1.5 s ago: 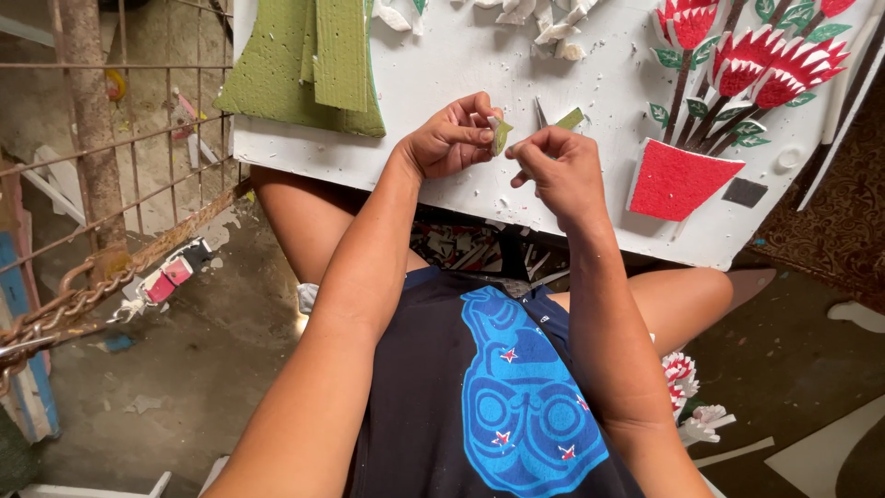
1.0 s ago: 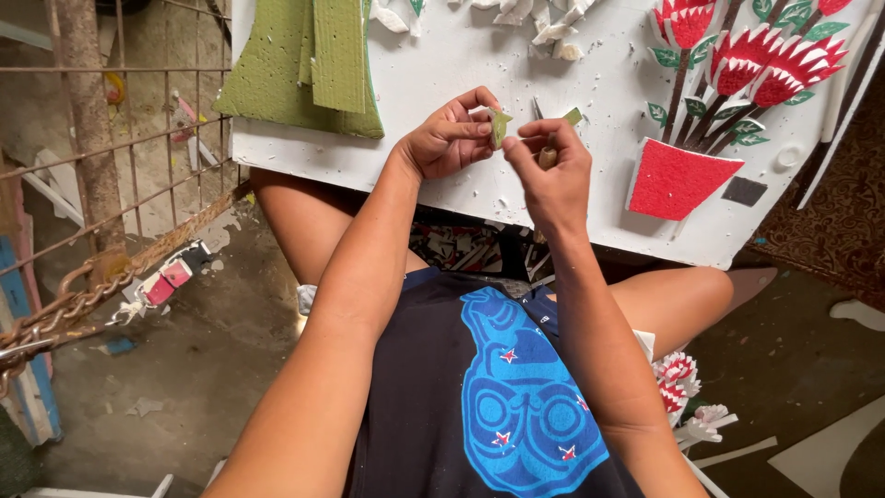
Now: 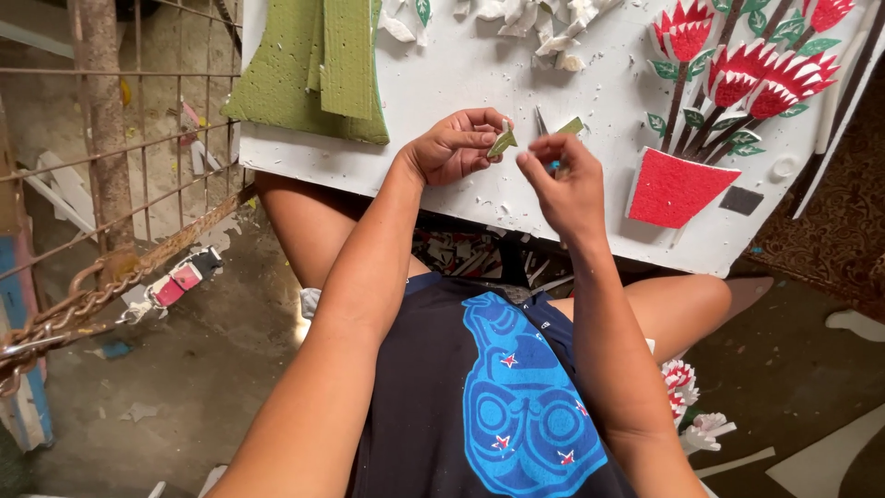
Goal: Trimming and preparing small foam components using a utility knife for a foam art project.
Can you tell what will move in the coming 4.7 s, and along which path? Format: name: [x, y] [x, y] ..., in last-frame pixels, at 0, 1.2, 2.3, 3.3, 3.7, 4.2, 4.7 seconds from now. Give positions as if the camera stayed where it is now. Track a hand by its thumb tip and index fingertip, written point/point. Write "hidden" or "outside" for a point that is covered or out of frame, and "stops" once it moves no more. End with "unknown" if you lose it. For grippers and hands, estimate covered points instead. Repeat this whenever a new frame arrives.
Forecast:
right hand: [522, 156]/[530, 145] [529, 148]/[529, 150] [516, 139]/[512, 146] stops

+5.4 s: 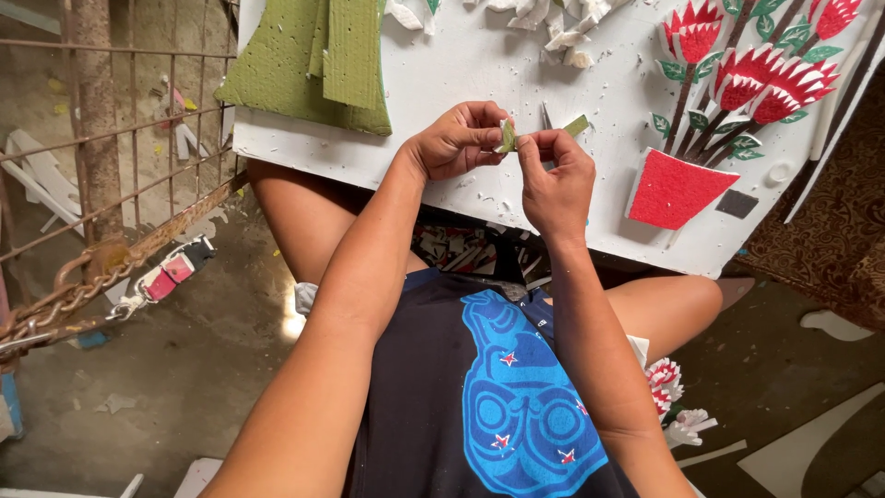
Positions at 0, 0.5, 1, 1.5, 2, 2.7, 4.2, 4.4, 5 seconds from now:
right hand: [526, 136]/[520, 144] [521, 139]/[516, 147] [517, 143]/[512, 148] [563, 128]/[551, 136] [540, 138]/[536, 140] [530, 138]/[528, 146] [521, 140]/[514, 147] stops

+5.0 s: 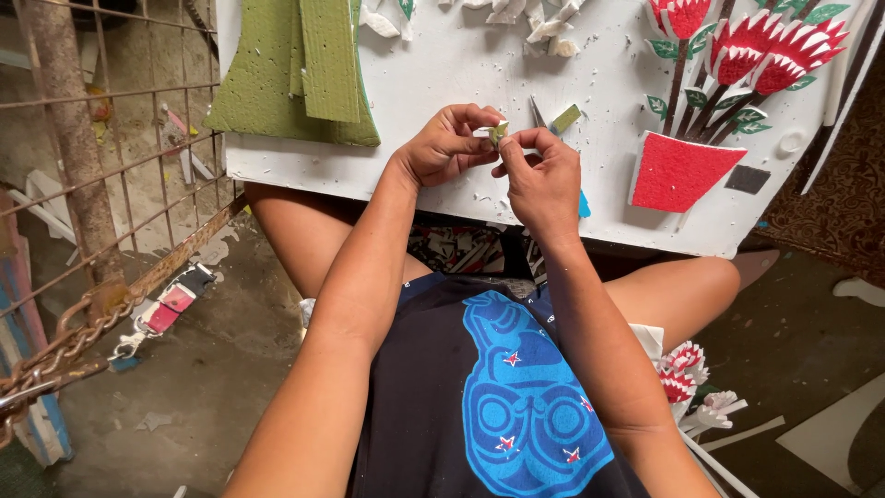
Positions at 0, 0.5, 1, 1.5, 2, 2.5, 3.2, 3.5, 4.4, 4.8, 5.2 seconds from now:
slim brown-handled carving knife: hidden hidden hidden hidden hidden [529, 190] hidden hidden [534, 164] [530, 172] [535, 188]
right hand: [507, 142]/[501, 149] [506, 143]/[501, 151] [506, 144]/[501, 150] [520, 138]/[515, 144] [520, 136]/[517, 141] [510, 168]/[506, 176] [507, 137]/[505, 142] [508, 137]/[504, 143] [510, 137]/[506, 143] [509, 150]/[507, 156] [516, 162]/[509, 168]

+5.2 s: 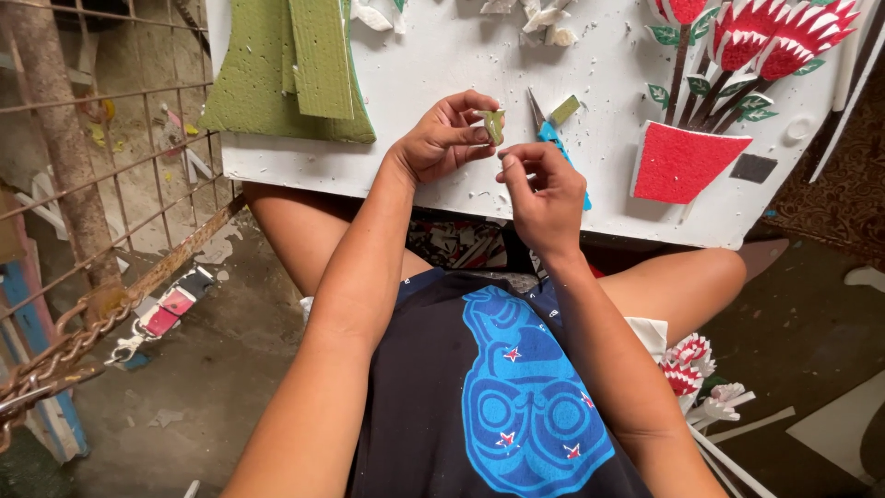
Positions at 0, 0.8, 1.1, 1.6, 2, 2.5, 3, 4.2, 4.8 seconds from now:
right hand: [512, 156]/[506, 162] [505, 139]/[502, 146] [505, 139]/[502, 145] [505, 141]/[499, 149] [507, 135]/[500, 143] [502, 134]/[504, 147] [501, 131]/[501, 148] [511, 126]/[512, 137] [504, 124]/[508, 140]

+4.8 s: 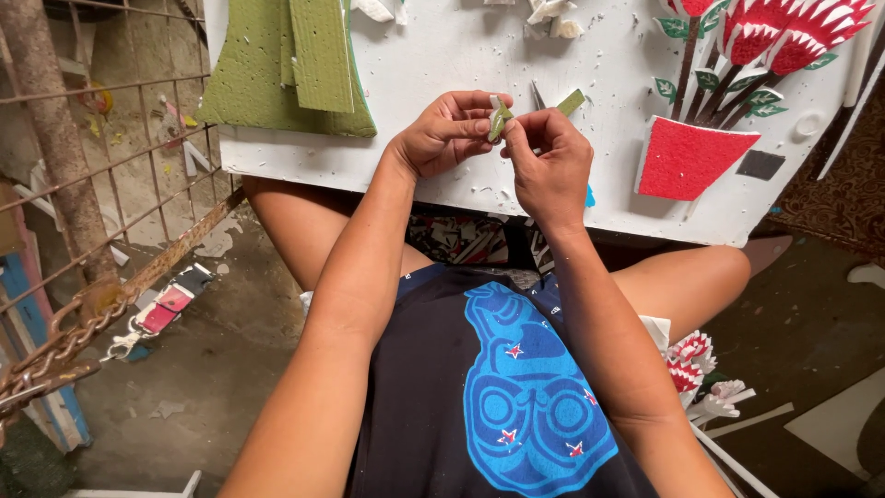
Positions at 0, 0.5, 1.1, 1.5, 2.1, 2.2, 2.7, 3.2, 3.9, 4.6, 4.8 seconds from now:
left hand: [488, 127]/[510, 101] [487, 129]/[509, 107] [487, 131]/[507, 108] [488, 133]/[508, 110] [486, 129]/[505, 106] [485, 126]/[502, 102] [484, 124]/[501, 103] [487, 129]/[503, 107] [488, 128]/[495, 104] [482, 127]/[483, 110] [486, 134]/[493, 112]

